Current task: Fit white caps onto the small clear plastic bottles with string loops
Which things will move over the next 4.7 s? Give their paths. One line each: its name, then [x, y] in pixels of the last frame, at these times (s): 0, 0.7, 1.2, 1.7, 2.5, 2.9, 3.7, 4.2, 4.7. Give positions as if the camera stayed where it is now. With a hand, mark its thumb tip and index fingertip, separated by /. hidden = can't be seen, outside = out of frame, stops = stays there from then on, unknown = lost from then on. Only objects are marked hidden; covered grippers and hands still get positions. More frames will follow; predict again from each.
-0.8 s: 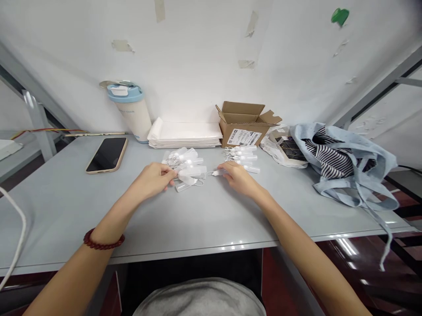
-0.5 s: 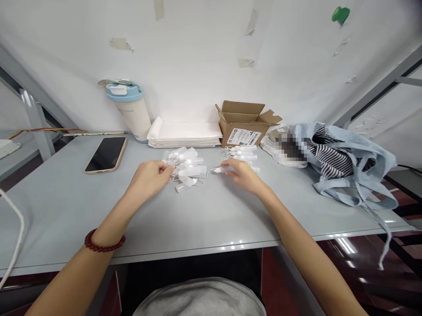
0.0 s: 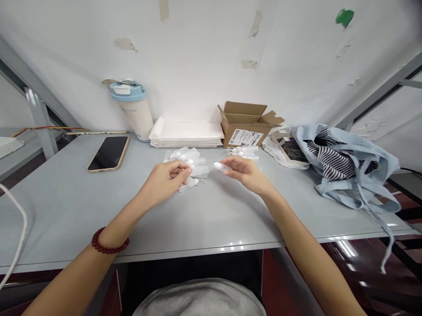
small clear bottle with white cap and loop: [223, 167] [220, 171] [216, 175] [216, 176] [215, 177] [214, 178] [214, 175] [213, 177] [211, 178]
left hand: [193, 170]/[191, 176] [201, 176]/[201, 171] [197, 169]/[197, 170] [199, 172]/[197, 179] [201, 177]/[200, 182] [201, 179]/[201, 186] [199, 175]/[201, 177] [200, 175]/[197, 182] [200, 178]/[198, 186]
right hand: [224, 171]/[220, 166] [223, 176]/[216, 169] [220, 179]/[213, 174] [219, 179]/[212, 175] [219, 179]/[211, 177] [218, 179]/[210, 178] [218, 175]/[211, 173] [216, 177]/[210, 176] [214, 180]/[208, 178]

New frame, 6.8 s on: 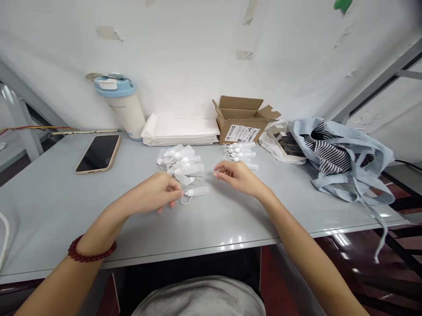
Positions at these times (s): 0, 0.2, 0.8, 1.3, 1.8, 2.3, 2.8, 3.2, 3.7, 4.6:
small clear bottle with white cap and loop: [251, 167] [250, 166] [248, 164] [248, 165] [239, 172] [220, 183] [217, 183] [216, 184] stops
left hand: [183, 195]/[178, 205] [181, 196]/[173, 205] [191, 179]/[179, 189] [189, 177]/[189, 180] [185, 173]/[181, 184] [195, 177]/[196, 181] [196, 179]/[194, 189] [198, 182]/[196, 191] stops
right hand: [215, 175]/[215, 175] [230, 166]/[230, 164] [249, 169]/[256, 165] [250, 170]/[256, 165] [242, 177]/[245, 174] [224, 190]/[226, 186] [221, 191]/[225, 188] [221, 192]/[227, 186] [219, 194]/[224, 187] [218, 196]/[223, 189]

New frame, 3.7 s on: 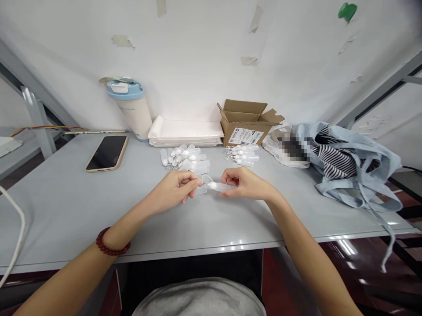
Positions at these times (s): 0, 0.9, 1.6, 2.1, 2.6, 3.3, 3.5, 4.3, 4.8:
small clear bottle with white cap and loop: [220, 187] [220, 188] [219, 188] [220, 187] [219, 187] [219, 183] [217, 181] [219, 177] [218, 177]
right hand: [222, 195]/[227, 188] [221, 197]/[226, 190] [221, 196]/[226, 190] [222, 196]/[226, 190] [222, 196]/[225, 190] [219, 190]/[219, 186] [217, 188]/[219, 185] [217, 185]/[217, 180] [218, 185]/[217, 181]

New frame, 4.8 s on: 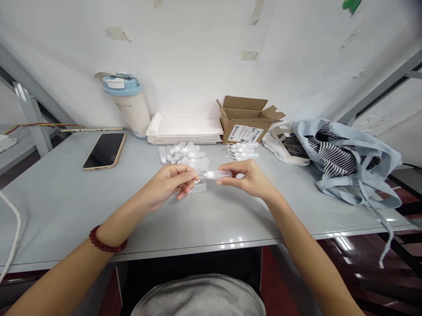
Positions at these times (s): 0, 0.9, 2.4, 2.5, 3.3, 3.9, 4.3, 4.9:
left hand: [198, 174]/[193, 186] [199, 180]/[194, 190] [200, 179]/[197, 188] [200, 180]/[197, 188] [202, 181]/[199, 190] [197, 172]/[199, 184] [201, 179]/[198, 187] [196, 174]/[193, 184]
right hand: [217, 183]/[217, 179] [216, 185]/[213, 181] [213, 179]/[208, 174] [213, 180]/[208, 175] [211, 183]/[206, 178] [213, 180]/[208, 173] [212, 181]/[207, 175] [216, 177]/[212, 171]

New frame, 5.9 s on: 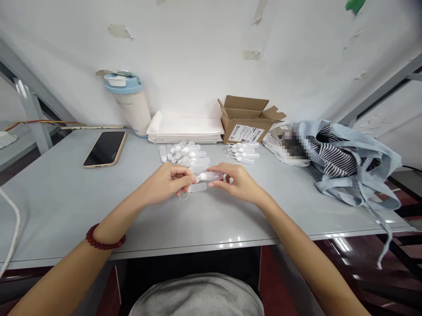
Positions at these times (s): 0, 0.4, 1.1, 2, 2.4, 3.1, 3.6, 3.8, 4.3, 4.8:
small clear bottle with white cap and loop: [210, 176] [198, 181] [202, 188] stops
small clear bottle with white cap and loop: [245, 160] [242, 158] [243, 162] [216, 175] [222, 170] [217, 173] [217, 173] [215, 174] [214, 172] [212, 175]
left hand: [197, 179]/[193, 189] [185, 179]/[176, 191] [182, 166]/[176, 178] [197, 170]/[198, 170] [198, 177]/[194, 187] [200, 175]/[198, 191] [200, 176]/[195, 192] stops
right hand: [209, 183]/[206, 173] [241, 163]/[240, 155] [246, 167]/[245, 164] [223, 175]/[215, 175] [227, 161]/[222, 170] [221, 168]/[217, 175] [222, 168]/[217, 174] [221, 169]/[217, 174] [219, 168]/[215, 173] [217, 169]/[214, 174]

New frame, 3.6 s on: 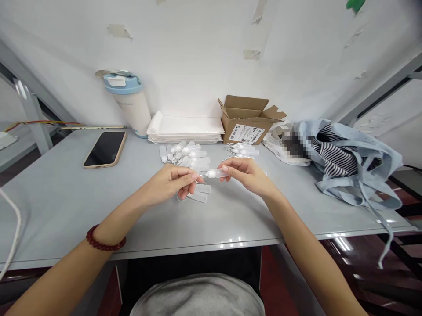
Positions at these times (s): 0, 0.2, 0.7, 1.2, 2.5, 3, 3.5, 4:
left hand: [200, 176]/[195, 192] [200, 176]/[196, 192] [199, 175]/[194, 191] [199, 176]/[193, 192] [201, 178]/[197, 188] [201, 179]/[195, 190] [199, 172]/[197, 183] [201, 177]/[195, 189]

